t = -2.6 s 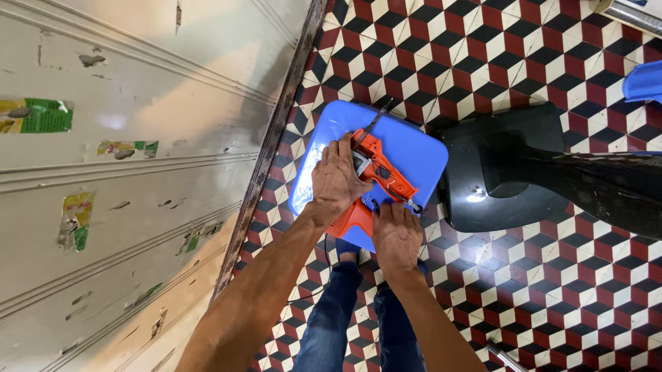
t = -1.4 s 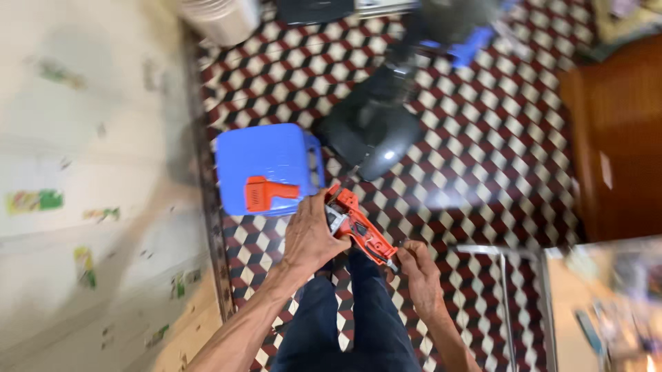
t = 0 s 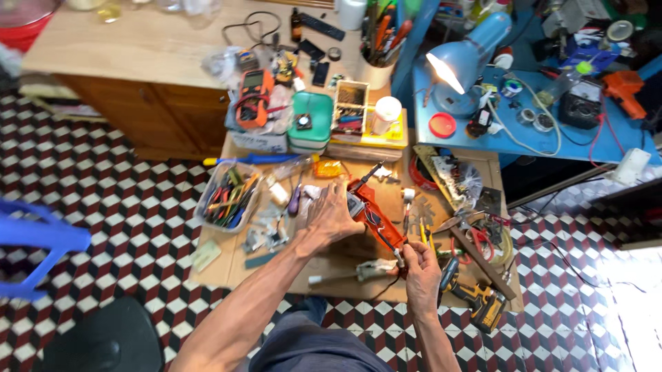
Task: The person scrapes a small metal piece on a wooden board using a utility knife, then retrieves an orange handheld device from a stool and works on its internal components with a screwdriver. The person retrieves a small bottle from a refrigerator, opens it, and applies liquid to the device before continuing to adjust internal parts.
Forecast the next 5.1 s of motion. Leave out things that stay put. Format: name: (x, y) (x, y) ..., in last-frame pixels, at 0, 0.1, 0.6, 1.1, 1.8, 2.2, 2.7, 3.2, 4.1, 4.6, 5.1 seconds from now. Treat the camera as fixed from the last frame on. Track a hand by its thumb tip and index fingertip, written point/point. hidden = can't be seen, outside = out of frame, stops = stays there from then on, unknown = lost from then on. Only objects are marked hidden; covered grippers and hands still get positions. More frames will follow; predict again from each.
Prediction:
opened orange soldering gun: (370, 214) (374, 204) (373, 199) (363, 193) (358, 200) (358, 200) (358, 200) (358, 200) (360, 194) (360, 192) (360, 187)
small black metal strip: hidden hidden hidden hidden (433, 133) (430, 135) (427, 157) (385, 177) (379, 173) (373, 175) (373, 174)
left hand: (361, 225)/(346, 181) (369, 209)/(354, 170) (377, 195)/(352, 160) (376, 183)/(352, 147) (423, 133)/(422, 134) (421, 136)/(420, 137) (420, 156)/(419, 157) (368, 179)/(363, 174) (360, 177)/(346, 160) stops
right hand: (409, 247)/(408, 243) (418, 233)/(417, 232) (421, 199)/(419, 200) (414, 188)/(411, 188) (434, 134)/(437, 131) (430, 135)/(436, 131) (428, 162)/(426, 158) (391, 181)/(391, 175) (388, 172)/(384, 176) (381, 172)/(379, 175) (381, 171)/(379, 175)

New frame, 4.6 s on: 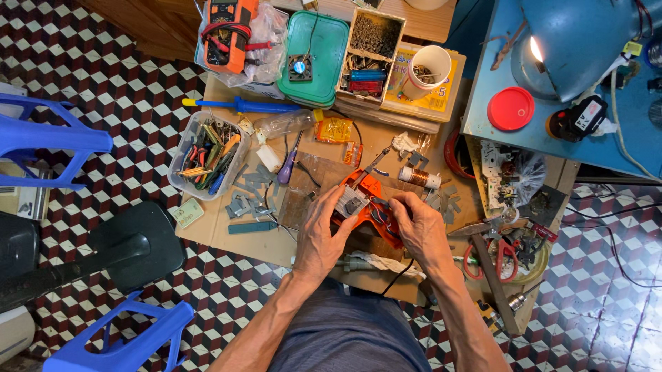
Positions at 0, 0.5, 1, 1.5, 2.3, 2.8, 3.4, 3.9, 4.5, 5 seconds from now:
small black metal strip: (382, 203) (383, 201) (408, 206) (435, 201) (458, 205) (458, 214) (434, 225) (431, 231) (427, 239) (424, 245)
hammer with wooden handle: (492, 279) (492, 279) (492, 279) (492, 279) (492, 279) (492, 279) (504, 274) (488, 239) (512, 270) (484, 266)
left hand: (355, 218)/(339, 186) (356, 218)/(340, 186) (364, 212)/(348, 179) (392, 189)/(395, 175) (453, 203)/(450, 190) (455, 202)/(454, 191) (434, 213)/(439, 207) (410, 233)/(412, 217) (440, 245)/(438, 228) (439, 247)/(437, 234)
right hand: (394, 204)/(393, 201) (395, 202)/(393, 201) (421, 217)/(419, 211) (452, 213)/(445, 208) (457, 218)/(459, 207) (453, 221)/(466, 212) (510, 279)/(517, 275) (488, 252)/(499, 237) (502, 269)/(498, 266) (470, 271)/(468, 262)

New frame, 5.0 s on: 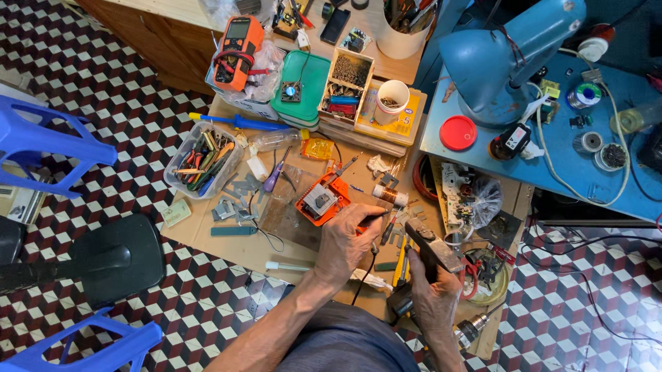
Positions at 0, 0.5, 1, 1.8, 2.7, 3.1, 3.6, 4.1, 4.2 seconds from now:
opened orange soldering gun: (331, 203) (331, 203) (331, 203) (344, 210) (337, 212) stops
small black metal strip: (369, 219) (375, 244) (373, 233) (371, 214) (348, 205) stops
hammer with wooden handle: (430, 262) (438, 273) (443, 280) (449, 310) stops
left hand: (381, 220)/(380, 210) (379, 250)/(379, 244) (362, 258)/(363, 249) (328, 220)/(321, 202) (320, 219)/(314, 191) (320, 218)/(314, 190) unknown
right hand: (413, 257)/(413, 252) (422, 265)/(433, 263) (436, 283)/(447, 272) (381, 222)/(383, 218) (356, 210)/(356, 208) stops

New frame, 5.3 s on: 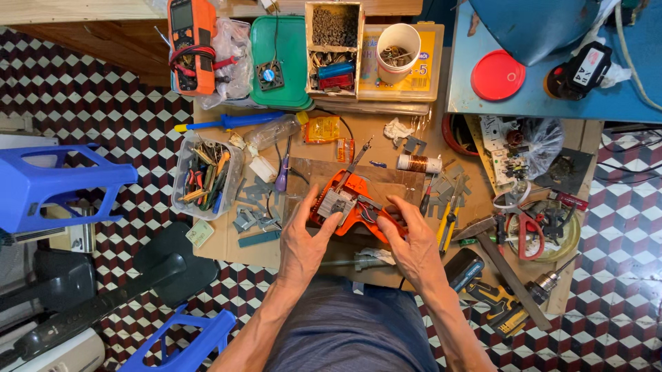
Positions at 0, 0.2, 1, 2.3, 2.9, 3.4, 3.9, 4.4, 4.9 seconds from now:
left hand: (338, 216)/(316, 186) (336, 213)/(322, 190) (343, 216)/(333, 187) (337, 208)/(307, 174) (369, 213)/(309, 174) stops
right hand: (381, 220)/(389, 198) (363, 235)/(381, 197) (362, 233)/(380, 197) (365, 227)/(380, 198) (367, 229)/(379, 197) (367, 227)/(380, 198) (367, 225)/(382, 200) (383, 215)/(387, 200) (378, 210)/(383, 202)

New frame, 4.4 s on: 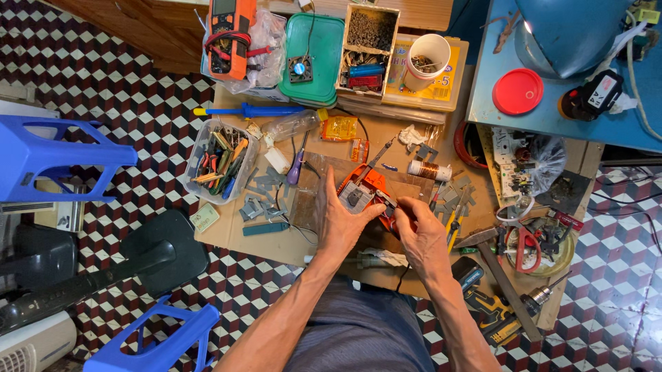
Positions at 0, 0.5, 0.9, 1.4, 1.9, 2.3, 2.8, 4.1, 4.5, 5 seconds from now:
right hand: (396, 213)/(401, 200) (393, 208)/(398, 202) (394, 206)/(398, 200) (392, 202)/(393, 199) (390, 202)/(390, 203) (380, 221)/(396, 197) (379, 224)/(394, 195) (400, 205)/(396, 202) (405, 204)/(401, 199) (420, 216)/(415, 211)

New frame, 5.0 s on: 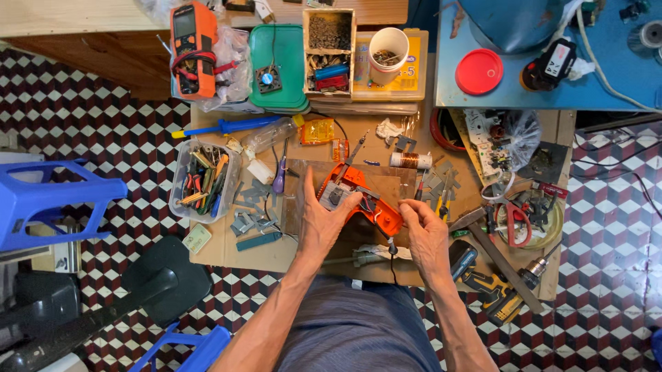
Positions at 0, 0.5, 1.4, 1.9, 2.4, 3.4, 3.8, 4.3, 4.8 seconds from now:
opened orange soldering gun: (357, 198) (358, 204) (345, 208) (352, 199) (350, 196) (351, 197) stops
left hand: (358, 197)/(308, 169) (334, 183)/(300, 159) (331, 218)/(320, 197) (340, 215)/(331, 190) (338, 214)/(332, 189) (340, 215)/(331, 189) (350, 204)/(330, 169) stops
right hand: (405, 206)/(401, 201) (405, 213)/(405, 206) (366, 221)/(371, 211) (364, 216)/(365, 203) (361, 215)/(361, 203) (359, 217)/(354, 201) (360, 229)/(354, 203) (359, 236)/(355, 210) (387, 243)/(389, 226)

